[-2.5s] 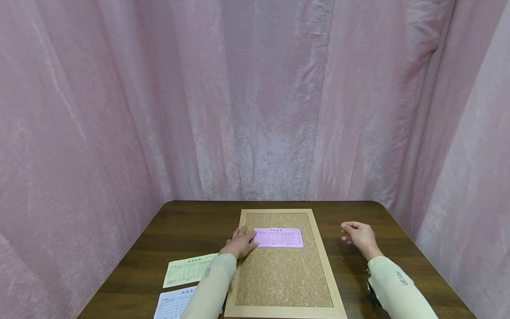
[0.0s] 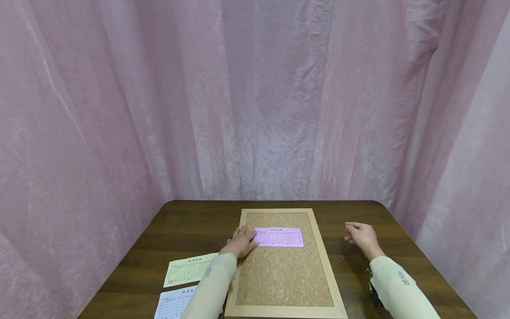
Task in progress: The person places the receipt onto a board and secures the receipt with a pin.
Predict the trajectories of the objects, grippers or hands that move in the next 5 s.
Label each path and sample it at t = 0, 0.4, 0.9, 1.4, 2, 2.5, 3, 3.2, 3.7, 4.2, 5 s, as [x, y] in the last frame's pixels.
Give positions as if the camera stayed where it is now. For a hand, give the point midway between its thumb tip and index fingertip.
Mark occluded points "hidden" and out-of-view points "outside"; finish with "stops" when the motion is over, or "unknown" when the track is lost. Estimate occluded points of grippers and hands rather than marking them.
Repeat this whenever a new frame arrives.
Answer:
small push pin: [347, 226] [346, 226] [346, 226] [345, 225] [339, 225] [338, 225] [332, 224] [329, 224] [322, 223] [318, 223] [309, 221]
right hand: [343, 225] [341, 227] [341, 226] [341, 225] [335, 225] [335, 225] [328, 224] [325, 224] [319, 223] [316, 222] [306, 221]

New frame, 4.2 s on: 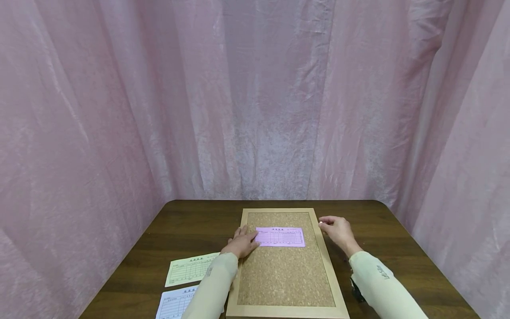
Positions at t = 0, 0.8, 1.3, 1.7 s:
small push pin: [320, 222] [311, 221] [304, 222] hidden
right hand: [317, 222] [308, 221] [301, 222] unknown

